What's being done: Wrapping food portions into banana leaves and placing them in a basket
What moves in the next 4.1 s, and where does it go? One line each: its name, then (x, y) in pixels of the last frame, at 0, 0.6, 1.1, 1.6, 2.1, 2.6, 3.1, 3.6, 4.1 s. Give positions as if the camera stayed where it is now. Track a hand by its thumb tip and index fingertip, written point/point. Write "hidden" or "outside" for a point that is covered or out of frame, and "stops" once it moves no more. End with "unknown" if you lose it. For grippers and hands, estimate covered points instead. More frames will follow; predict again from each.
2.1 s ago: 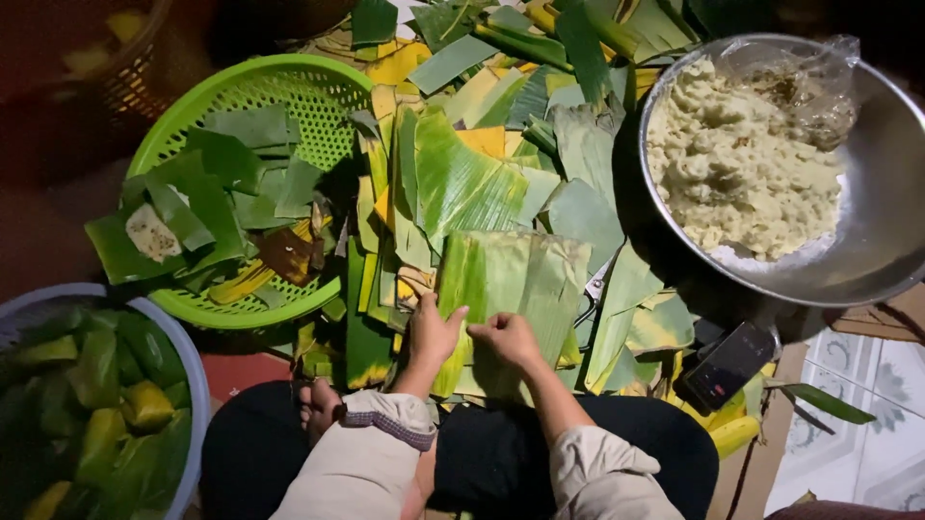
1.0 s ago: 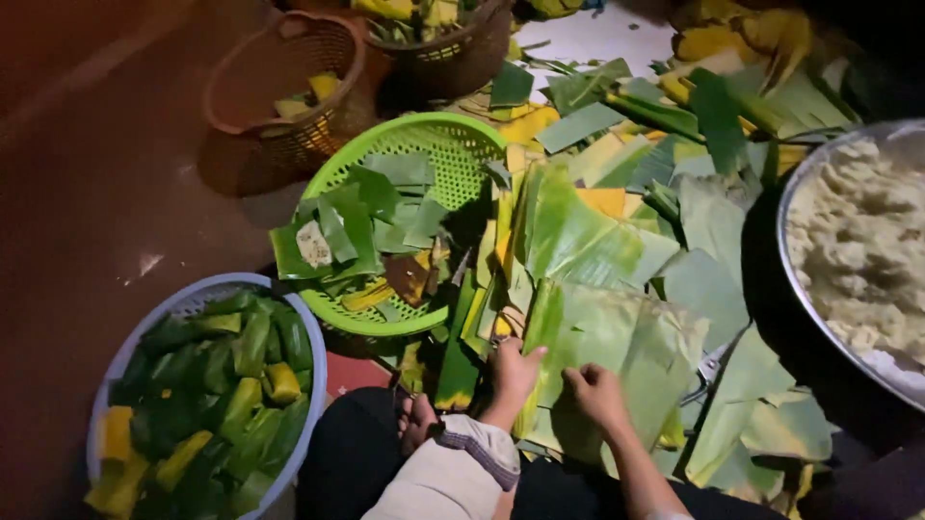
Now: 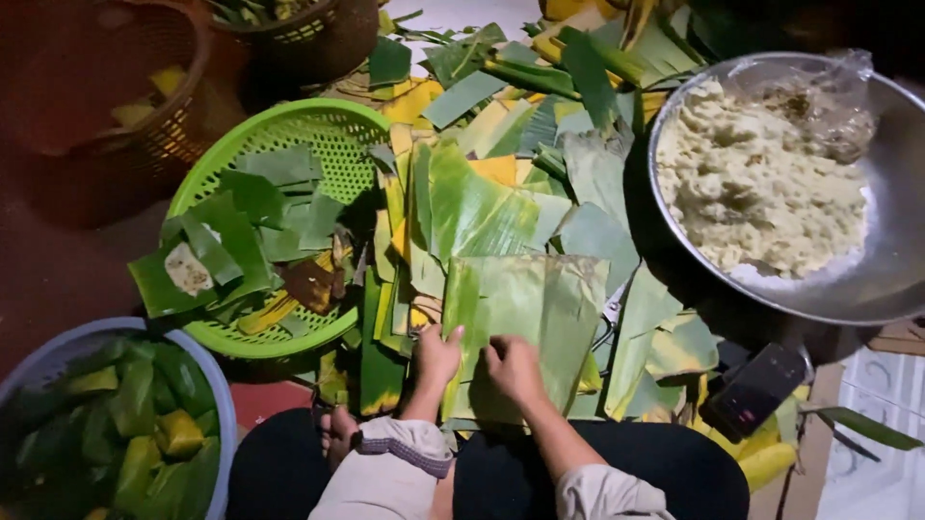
banana leaf food parcel: (515, 335) (518, 342) (489, 324) (491, 322) (501, 329) (528, 309) (490, 317) (477, 246) (475, 307)
black-handled scissors: (611, 311) (611, 311) (611, 311) (611, 311) (611, 311) (610, 312) (653, 320) (595, 379) (534, 442)
left hand: (463, 327)/(452, 332) (460, 329)/(450, 331) (468, 327)/(458, 334) (463, 328)/(455, 334) (476, 328)/(462, 326) (502, 343)/(490, 339) (470, 310)/(459, 315) (446, 252)/(409, 263) (427, 296)/(384, 303)
right hand: (488, 348)/(488, 342) (576, 341)/(598, 336) (481, 334)/(487, 332) (478, 342)/(500, 322) (601, 349)/(602, 343) (602, 330)/(609, 336) (653, 322)/(668, 316) unknown

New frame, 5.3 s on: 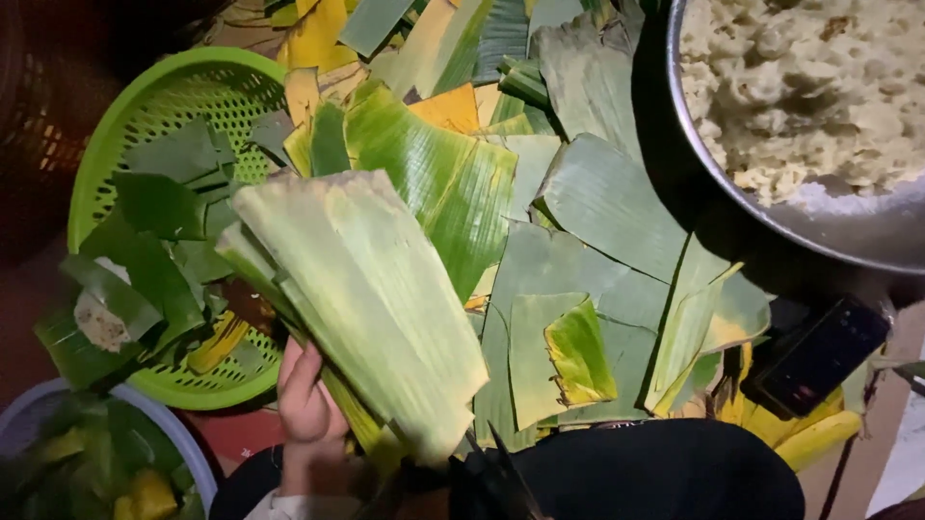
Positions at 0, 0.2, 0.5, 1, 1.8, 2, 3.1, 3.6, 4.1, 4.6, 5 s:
banana leaf food parcel: (369, 318) (384, 335) (412, 356) (455, 334) (436, 360) (429, 375) (448, 365) (479, 313) (469, 318) (468, 328) (467, 333)
black-handled scissors: hidden hidden hidden (517, 457) (528, 454) (534, 467) (580, 288) stops
left hand: (317, 344)/(322, 298) (333, 353)/(341, 307) (359, 364)/(373, 318) (384, 365)/(356, 333) (403, 370)/(363, 325) (406, 396)/(363, 341) (440, 385)/(406, 373) (475, 332)/(443, 314) (465, 317)/(448, 310) (468, 328)/(453, 312) (473, 331)/(465, 326)

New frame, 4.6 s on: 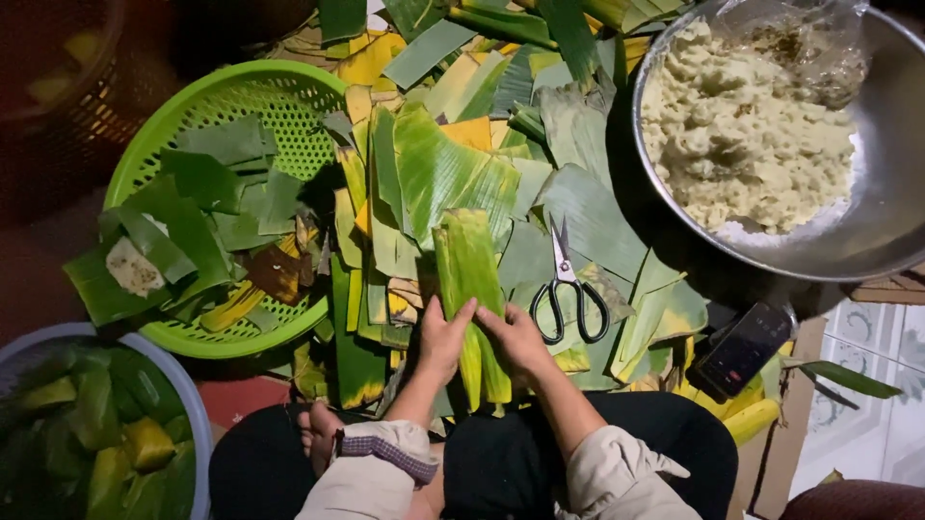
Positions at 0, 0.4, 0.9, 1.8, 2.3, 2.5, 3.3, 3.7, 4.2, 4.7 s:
banana leaf food parcel: (471, 303) (469, 309) (477, 315) (478, 320) (477, 330) (477, 340) (485, 340) (481, 338) (480, 333) (483, 291)
right hand: (470, 305)/(475, 314) (477, 336)/(486, 337) (481, 309)/(491, 328) (495, 293)/(504, 287) (491, 301)/(497, 290) (497, 304)/(496, 292) (506, 305)/(496, 294) (495, 297)/(494, 280) (484, 302)/(485, 286) (519, 287)/(515, 292)

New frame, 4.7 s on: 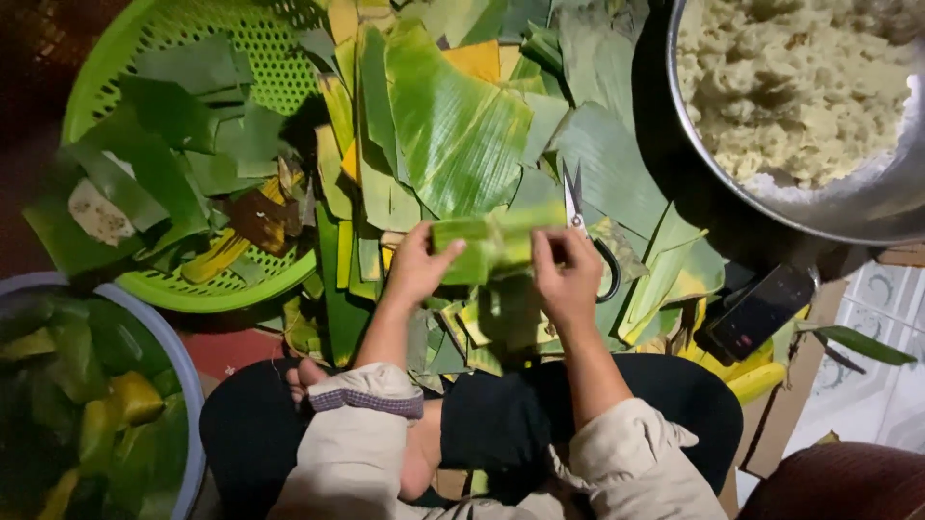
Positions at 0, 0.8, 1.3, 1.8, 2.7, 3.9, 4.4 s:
banana leaf food parcel: (488, 246) (482, 248) (482, 264) (479, 260) (487, 257) (487, 262) (485, 274)
left hand: (473, 249)/(455, 241) (489, 271)/(470, 254) (488, 249)/(471, 253) (483, 249)/(461, 254) (487, 264)/(465, 236) (479, 249)/(466, 253) (480, 252)/(478, 236)
right hand: (528, 242)/(524, 248) (499, 258)/(504, 237) (491, 254)/(501, 239) (480, 289)/(496, 248) (496, 245)/(500, 232) (510, 243)/(503, 233) (511, 246)/(499, 222)

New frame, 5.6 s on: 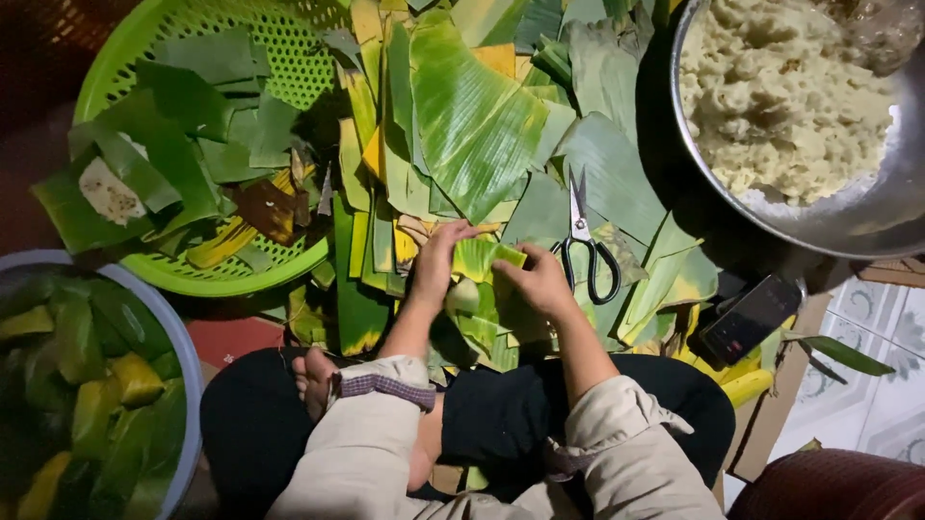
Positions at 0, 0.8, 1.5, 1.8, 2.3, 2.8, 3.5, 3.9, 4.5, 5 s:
banana leaf food parcel: (480, 277) (472, 284) (467, 285) (465, 284) (469, 295) (489, 232) (472, 236) (491, 240) (489, 250) (479, 250)
left hand: (462, 234)/(466, 221) (473, 231)/(469, 228) (472, 231)/(465, 229) (476, 243)/(470, 229) (472, 270)/(466, 264) (447, 234)/(436, 221) (466, 237)/(460, 241) (458, 219)/(467, 220) (463, 238)/(444, 220) (453, 227)/(444, 221)
right hand: (495, 263)/(503, 258) (491, 272)/(495, 270) (492, 266)/(491, 266) (485, 278)/(490, 268) (479, 278)/(484, 242) (518, 255)/(505, 251) (512, 259)/(497, 222) (522, 259)/(500, 238) (522, 241)/(516, 229) (525, 242)/(516, 242)

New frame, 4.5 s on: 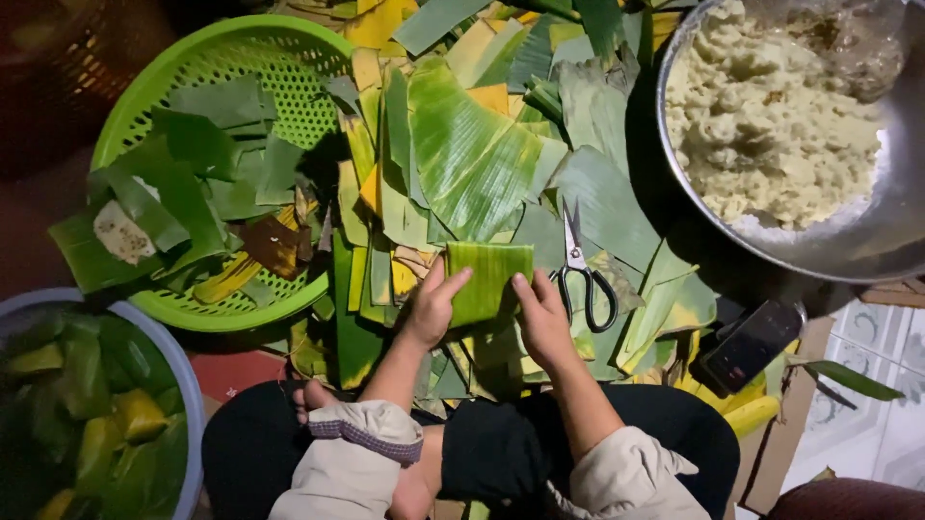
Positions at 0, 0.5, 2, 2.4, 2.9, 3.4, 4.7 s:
banana leaf food parcel: (487, 282) (477, 282) (493, 256) (496, 274) (484, 285) (481, 291) (491, 276)
left hand: (462, 270)/(444, 252) (451, 260)/(444, 254) (507, 281)/(464, 276) (484, 277)/(464, 304) (457, 266)/(457, 289) (457, 254)/(457, 265) (468, 287)/(463, 285)
right hand: (519, 274)/(513, 261) (522, 274)/(514, 274) (517, 264)/(524, 258) (523, 261)/(528, 236) (512, 271)/(514, 244) (500, 277)/(494, 271) (508, 271)/(508, 261)

